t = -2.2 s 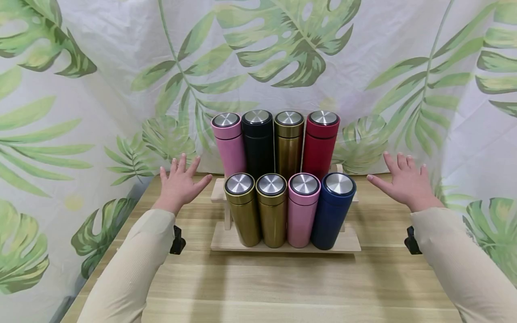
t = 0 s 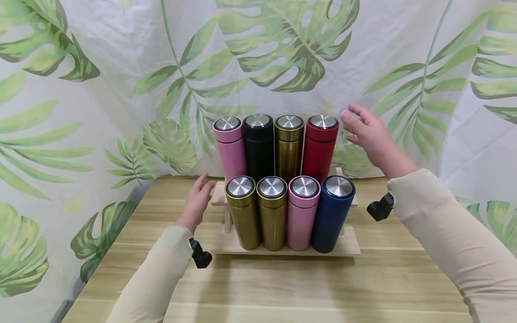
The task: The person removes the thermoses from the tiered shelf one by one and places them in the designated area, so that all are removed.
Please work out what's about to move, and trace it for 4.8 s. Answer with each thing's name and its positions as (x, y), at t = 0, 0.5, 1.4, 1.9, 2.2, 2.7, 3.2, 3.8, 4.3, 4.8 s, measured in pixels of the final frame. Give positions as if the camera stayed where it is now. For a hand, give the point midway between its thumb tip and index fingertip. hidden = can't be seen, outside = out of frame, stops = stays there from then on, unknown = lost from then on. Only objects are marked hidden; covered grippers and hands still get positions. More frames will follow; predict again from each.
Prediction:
red thermos: (319, 149) (319, 149) (319, 149) (321, 149) (326, 145) (340, 142) (360, 144) (382, 150) (388, 156) (391, 161)
left hand: (202, 177) (212, 185) (213, 190) stops
right hand: (334, 110) (319, 120) (310, 126) (312, 126) (317, 121) (333, 115) (355, 111) (379, 115) (388, 123) (392, 131)

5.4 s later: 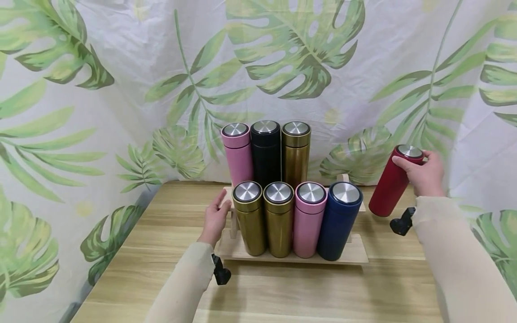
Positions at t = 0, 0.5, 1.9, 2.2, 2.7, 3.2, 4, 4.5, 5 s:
right hand: (395, 154) (389, 164) (384, 119) (362, 108) (322, 108) (297, 122) (287, 132) (285, 133) (284, 135)

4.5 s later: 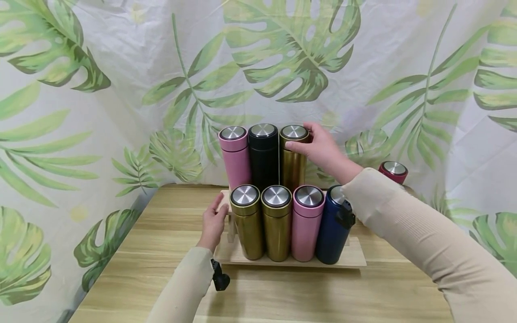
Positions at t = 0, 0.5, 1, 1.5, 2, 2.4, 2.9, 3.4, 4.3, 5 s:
gold thermos: (293, 156) (293, 156) (296, 155) (303, 152) (316, 148) (332, 146) (353, 147) (373, 157) (401, 179) (413, 197)
right hand: (283, 136) (281, 138) (284, 135) (292, 128) (310, 118) (327, 114) (350, 114) (375, 122) (409, 148) (422, 169)

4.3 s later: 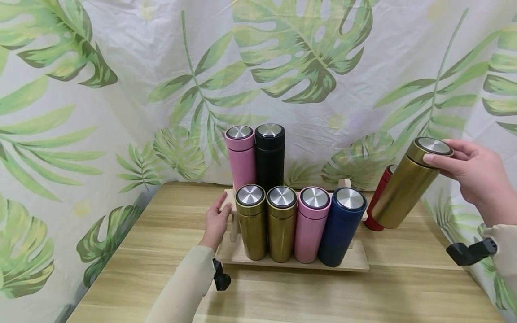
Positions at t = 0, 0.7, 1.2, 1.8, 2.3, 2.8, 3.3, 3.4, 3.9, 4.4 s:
gold thermos: (410, 183) (422, 201) (422, 208) (421, 209) (416, 212) stops
right hand: (419, 152) (430, 174) (427, 184) (426, 184) (420, 189) (416, 190) (427, 180) (429, 172) (421, 129) (381, 114)

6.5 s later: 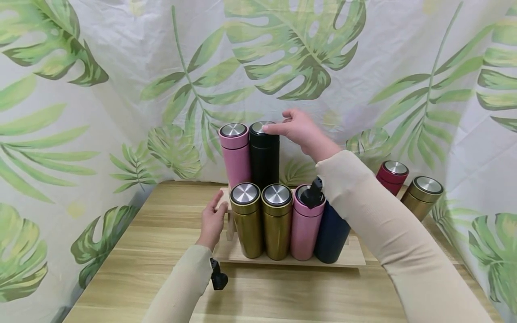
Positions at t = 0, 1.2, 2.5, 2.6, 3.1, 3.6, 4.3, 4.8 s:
black thermos: (264, 154) (266, 154) (297, 142) (303, 142) (332, 144) (359, 148) (389, 163) (402, 170)
right hand: (263, 122) (253, 132) (290, 106) (296, 106) (325, 107) (355, 113) (394, 124) (409, 131)

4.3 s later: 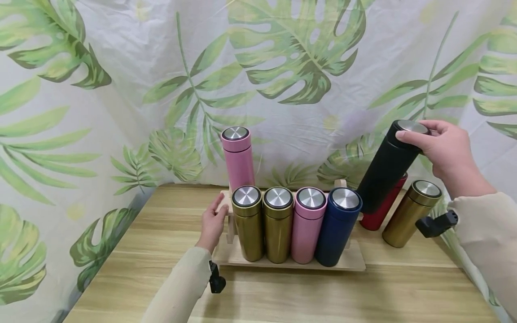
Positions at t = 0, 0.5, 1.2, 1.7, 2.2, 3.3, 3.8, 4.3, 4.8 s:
black thermos: (389, 167) (401, 174) (406, 188) (401, 202) (394, 209) (384, 216) stops
right hand: (393, 129) (408, 135) (407, 155) (404, 171) (394, 182) (386, 188) (390, 176) (396, 144) (377, 120)

